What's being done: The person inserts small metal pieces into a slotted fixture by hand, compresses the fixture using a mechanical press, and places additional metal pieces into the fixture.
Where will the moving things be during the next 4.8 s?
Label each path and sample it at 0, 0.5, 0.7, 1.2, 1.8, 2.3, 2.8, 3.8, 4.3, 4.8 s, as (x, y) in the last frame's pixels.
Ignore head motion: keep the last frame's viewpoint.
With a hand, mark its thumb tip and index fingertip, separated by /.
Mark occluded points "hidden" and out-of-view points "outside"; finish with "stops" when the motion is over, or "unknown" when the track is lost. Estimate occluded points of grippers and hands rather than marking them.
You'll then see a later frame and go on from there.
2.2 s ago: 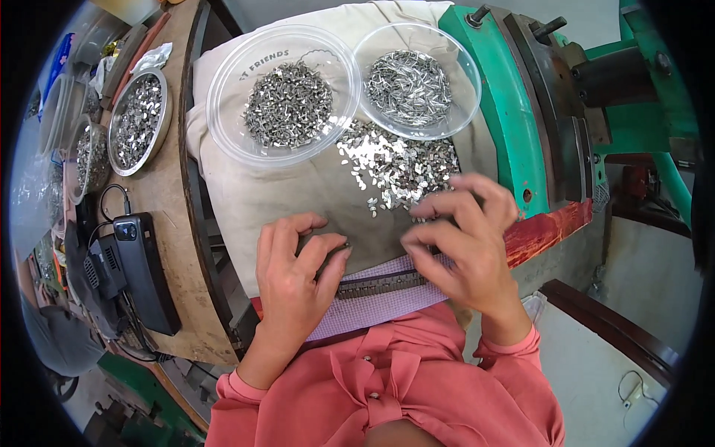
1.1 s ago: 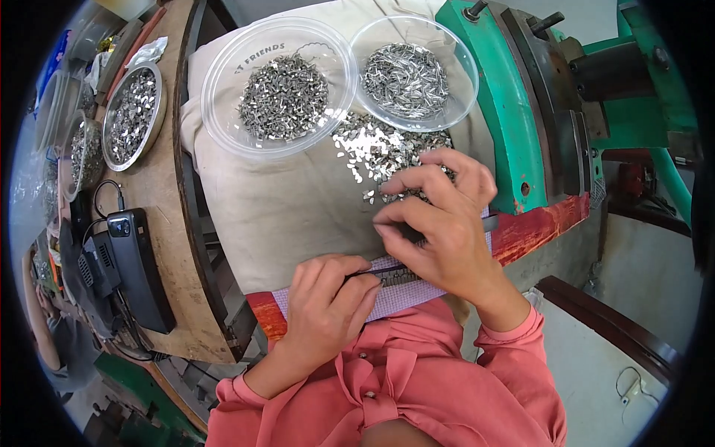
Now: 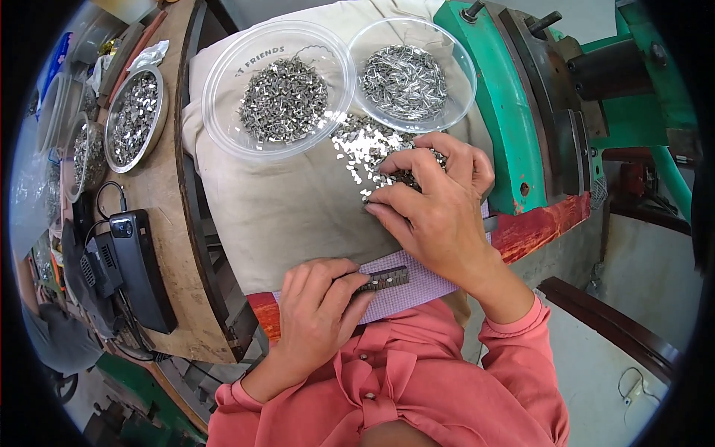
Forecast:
dark slotted metal fixture: (369, 282) (378, 280) (379, 279) (375, 280) (381, 279) (379, 280) (379, 279) (371, 258) (365, 246) (362, 250)
left hand: (366, 297)/(361, 281) (372, 294)/(372, 284) (375, 294)/(378, 285) (380, 295)/(375, 281) (387, 291)/(383, 279) (377, 297)/(367, 277) (371, 291)/(367, 282) (329, 279)/(325, 261) (325, 268)/(314, 245) (330, 272)/(316, 251)
right hand: (379, 211)/(385, 204) (407, 254)/(417, 251) (408, 283)/(414, 280) (379, 213)/(384, 206) (392, 220)/(391, 215) (413, 286)/(410, 281) (420, 284)/(418, 276) (409, 262)/(412, 244) (413, 253)/(408, 245) (387, 262)/(367, 255)

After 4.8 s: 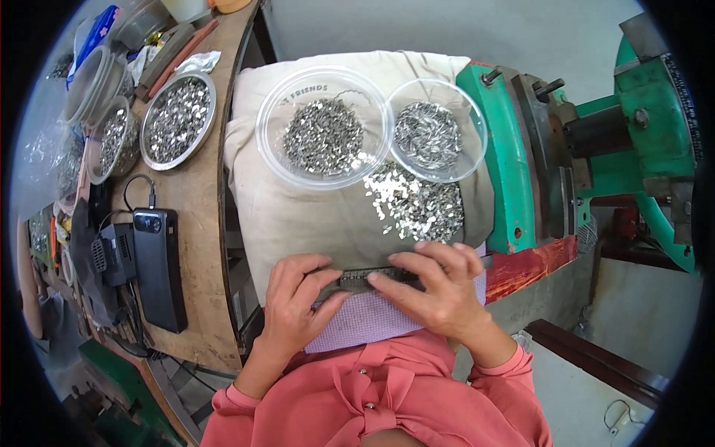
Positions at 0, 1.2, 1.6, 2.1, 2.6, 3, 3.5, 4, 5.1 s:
bunch of thin metal pins: hidden (415, 140) (423, 139) (443, 119) (459, 111) (448, 110) (464, 111) (454, 110) (391, 216)
left hand: (341, 295)/(333, 274) (352, 301)/(345, 280) (358, 341)/(365, 323) (433, 139)/(431, 121) (449, 117)/(447, 106) (436, 112)/(431, 112) (465, 109)/(457, 105) (447, 115)/(445, 111) outside
right hand: (394, 290)/(380, 281) (411, 148)/(411, 133) (417, 147)/(418, 137) (448, 122)/(446, 122) (463, 107)/(449, 104) (459, 107)/(439, 110) (471, 101)/(453, 104) (458, 103)/(453, 110) (389, 218)/(397, 211)

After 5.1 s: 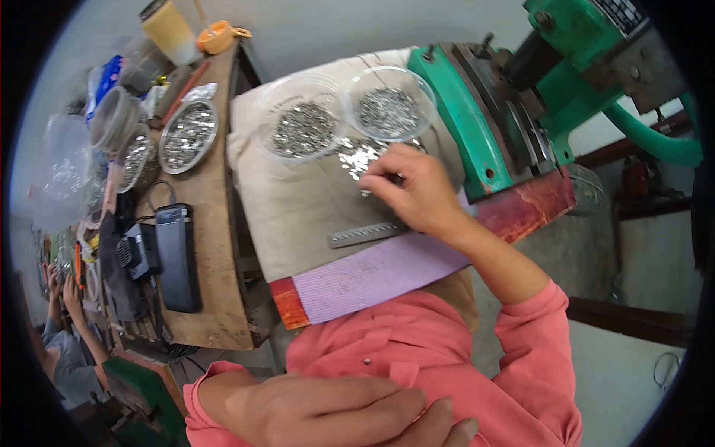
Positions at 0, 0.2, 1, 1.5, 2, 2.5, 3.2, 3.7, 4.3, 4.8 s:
bunch of thin metal pins: (364, 182) (350, 201) (356, 213) (342, 235) (338, 239) (341, 239) (350, 238) (357, 236) (359, 236) (363, 234)
left hand: outside/(458, 425) outside/(451, 439) (334, 272)/(321, 251) (340, 265)/(326, 246) stops
right hand: (362, 183)/(370, 178) (352, 204)/(359, 197) (363, 215)/(365, 207) (345, 237)/(348, 231) (344, 241)/(346, 232) (348, 243)/(349, 232) (357, 241)/(360, 229) (362, 240)/(365, 228) (365, 241)/(368, 229) (367, 239)/(372, 228)

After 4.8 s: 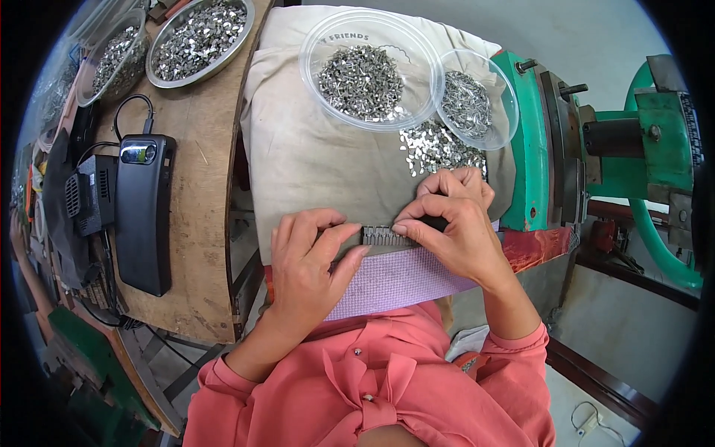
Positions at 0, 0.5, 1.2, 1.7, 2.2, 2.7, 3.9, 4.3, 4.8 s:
bunch of thin metal pins: (393, 227) (397, 226) (411, 227) (405, 228) (404, 225) (415, 225) (436, 227) (429, 230) hidden
left hand: (358, 252)/(353, 228) (352, 252)/(352, 228) (356, 252)/(354, 228) (349, 252)/(347, 227) stops
right hand: (398, 235)/(405, 223) (402, 235)/(407, 224) (415, 236)/(420, 223) (411, 237)/(415, 223) (408, 233)/(416, 222) (416, 235)/(423, 224) (440, 232)/(444, 225) (437, 236)/(439, 228) (444, 251)/(445, 237)

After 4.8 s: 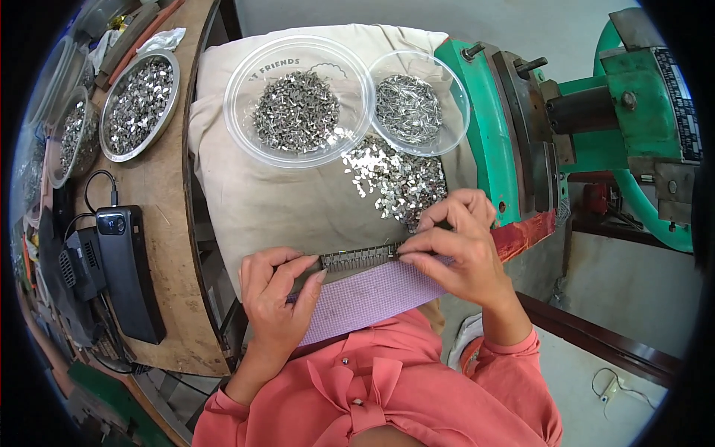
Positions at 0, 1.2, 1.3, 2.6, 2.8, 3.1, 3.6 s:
right hand: (411, 262)/(408, 250) (393, 234)/(391, 225) (392, 235)/(390, 226) (403, 215)/(394, 203) (405, 222)/(401, 212) (395, 224)/(390, 219) (400, 259)/(400, 251)

